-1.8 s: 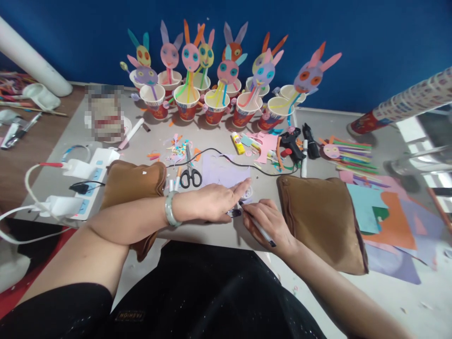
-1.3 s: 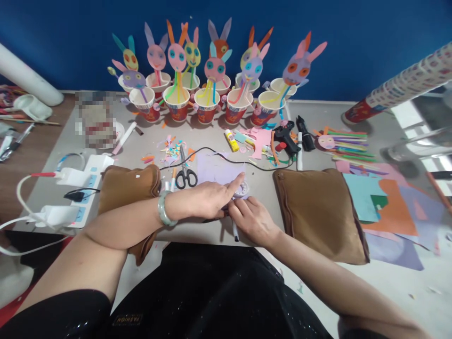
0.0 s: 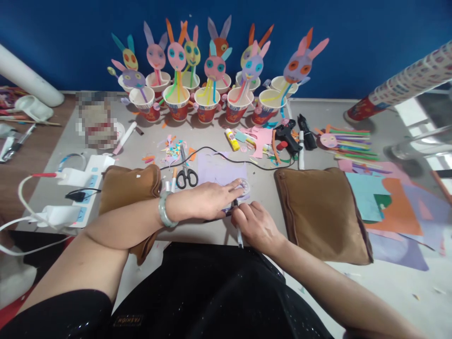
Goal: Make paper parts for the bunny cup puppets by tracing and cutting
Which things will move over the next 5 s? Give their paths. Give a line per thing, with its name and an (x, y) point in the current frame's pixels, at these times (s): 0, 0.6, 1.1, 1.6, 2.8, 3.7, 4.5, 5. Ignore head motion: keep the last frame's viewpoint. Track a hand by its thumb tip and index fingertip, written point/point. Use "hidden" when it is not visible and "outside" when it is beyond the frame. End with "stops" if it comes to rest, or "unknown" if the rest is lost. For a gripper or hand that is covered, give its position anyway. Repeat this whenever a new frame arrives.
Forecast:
black-tipped clear pen: (238, 227) (245, 230) (240, 227) (253, 227) (264, 192) (328, 172) stops
clear tape roll: (242, 188) (241, 188) (241, 189) (241, 189) (241, 188) (292, 153) (299, 153) (296, 154)
lavender paper sheet with traced circles: (221, 171) (221, 171) (221, 171) (221, 171) (222, 171) (231, 181) (225, 181) (225, 181)
left hand: (225, 211)/(244, 191) (225, 211)/(243, 195) (223, 210)/(243, 194) (223, 211)/(242, 195) (230, 197)/(240, 185) (223, 181)/(226, 178) (220, 151)/(222, 145) (219, 150)/(222, 148)
right hand: (236, 211)/(237, 221) (241, 214)/(236, 217) (237, 208)/(233, 212) (247, 213)/(245, 221) (249, 193)/(249, 183) (302, 148)/(297, 150) (318, 139)/(300, 146) (315, 144)/(297, 151)

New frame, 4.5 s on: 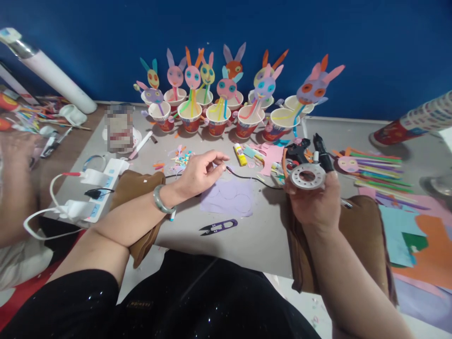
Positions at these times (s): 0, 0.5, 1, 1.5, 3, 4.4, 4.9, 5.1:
black-tipped clear pen: (342, 202) (340, 202) (315, 197) (282, 192) (273, 195) (280, 195) (291, 197) (290, 193)
clear tape roll: (307, 177) (304, 178) (285, 183) (267, 196) (264, 192) stops
left hand: (224, 167)/(227, 161) (223, 166)/(227, 163) (223, 157)/(222, 160) (217, 147)/(217, 155) (215, 144)/(214, 152) (224, 220)/(228, 218) (216, 163)/(219, 164) (218, 169)/(220, 170)
right hand: (328, 165)/(309, 169) (325, 170)/(306, 175) (292, 185)/(292, 175) (264, 202)/(264, 185) (259, 197)/(258, 188) (261, 192)/(266, 182) (277, 185)/(280, 178) (277, 185)/(281, 175)

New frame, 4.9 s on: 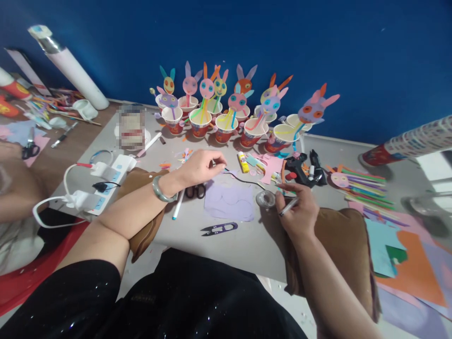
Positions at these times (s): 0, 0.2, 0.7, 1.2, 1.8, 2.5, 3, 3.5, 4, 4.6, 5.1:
black-tipped clear pen: (290, 205) (288, 202) (292, 179) (293, 180) (295, 180) (294, 180) (295, 180) (293, 180) (272, 195) (270, 192) (265, 190)
lavender paper sheet with traced circles: (230, 202) (230, 202) (230, 202) (236, 195) (235, 196) (235, 196) (235, 196) (234, 202) (234, 209) (229, 212) (226, 216)
black thread snips: (220, 229) (220, 229) (220, 229) (220, 229) (220, 229) (226, 228) (220, 216) (191, 178) stops
small red bottle cap: (291, 176) (291, 176) hidden hidden (286, 169) (278, 170) (279, 170) (275, 170) (256, 203) (245, 190) (245, 188)
left hand: (224, 167)/(226, 169) (225, 172)/(227, 174) (225, 163)/(226, 166) (226, 211)/(226, 209) (228, 231)/(238, 209) (226, 239)/(225, 220) (218, 216)/(215, 212) (226, 210)/(223, 196) (220, 244)/(222, 220) (220, 242)/(227, 220) (215, 237)/(225, 223)
right hand: (278, 193)/(280, 187) (277, 193)/(281, 184) (288, 173)/(292, 167) (290, 177)/(287, 171) (287, 172)/(289, 167) (279, 172)/(281, 168) (279, 172)/(280, 169) (275, 174)/(277, 170) (258, 205)/(256, 199) (250, 195)/(250, 188) (249, 193)/(249, 189)

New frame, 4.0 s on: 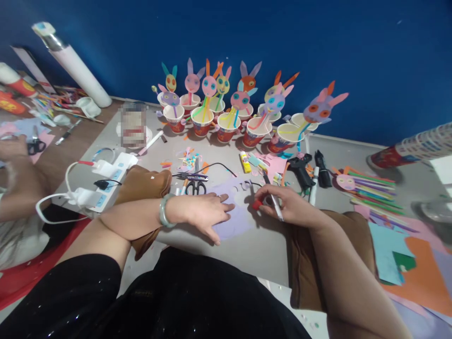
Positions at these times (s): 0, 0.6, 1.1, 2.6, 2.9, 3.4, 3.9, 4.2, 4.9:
black-tipped clear pen: (273, 196) (271, 193) (266, 191) (253, 198) (252, 198) (255, 196) (296, 186) (272, 193) (253, 201)
lavender paper sheet with traced circles: (234, 209) (230, 213) (227, 217) (221, 227) (221, 227) (224, 225) stops
small red bottle cap: (257, 204) (245, 190) (245, 188) (235, 197) stops
left hand: (219, 245)/(222, 220) (219, 242)/(227, 220) (215, 237)/(225, 224) (221, 229)/(226, 218) (221, 216)/(225, 209) (216, 215)/(221, 212) (213, 215)/(218, 214) stops
right hand: (259, 206)/(257, 200) (251, 196)/(251, 188) (250, 193)/(250, 190) (238, 201)/(236, 197) (238, 202)/(237, 196) (243, 198)/(238, 193) (281, 173)/(266, 170) (253, 187)/(247, 184) (239, 199)/(235, 195)

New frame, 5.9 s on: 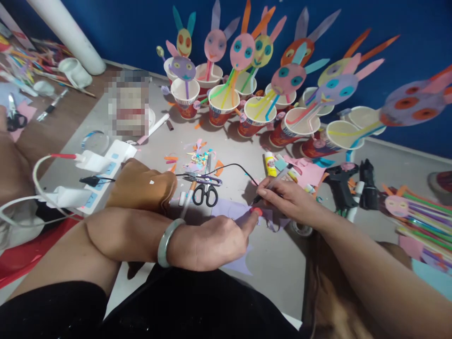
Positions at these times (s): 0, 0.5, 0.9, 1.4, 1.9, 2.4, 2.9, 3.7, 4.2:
black-tipped clear pen: (269, 186) (295, 196) (280, 214) (277, 215) (298, 210) (290, 183) (288, 209) (275, 210) (272, 213)
left hand: (227, 234)/(244, 225) (230, 240)/(253, 216) (229, 240)/(240, 232) (230, 241)/(233, 235) (229, 240)/(235, 233) (227, 241)/(239, 230) (224, 239)/(231, 237) (227, 237)/(227, 231) (223, 240)/(228, 231)
right hand: (258, 189)/(260, 197) (269, 198)/(264, 198) (258, 218)/(258, 211) (260, 212)/(258, 211) (274, 199)/(269, 197) (270, 186)/(260, 190) (267, 213)/(260, 208) (261, 214)/(260, 212) (261, 212)/(257, 210)

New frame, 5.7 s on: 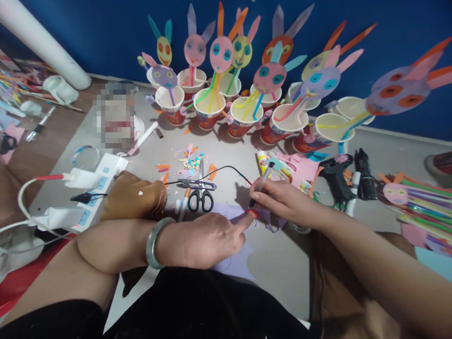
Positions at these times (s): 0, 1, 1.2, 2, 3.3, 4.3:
black-tipped clear pen: (262, 185) (252, 183) (258, 186) (289, 206) (275, 250) (254, 253)
left hand: (220, 239)/(225, 243) (219, 238)/(224, 243) (220, 239)/(225, 243) (224, 241)/(228, 240) (223, 245)/(230, 235) (223, 243)/(232, 235)
right hand: (250, 194)/(252, 198) (243, 195)/(246, 199) (248, 194)/(250, 198) (265, 204)/(269, 218) (260, 235)/(260, 243) (249, 238)/(242, 238)

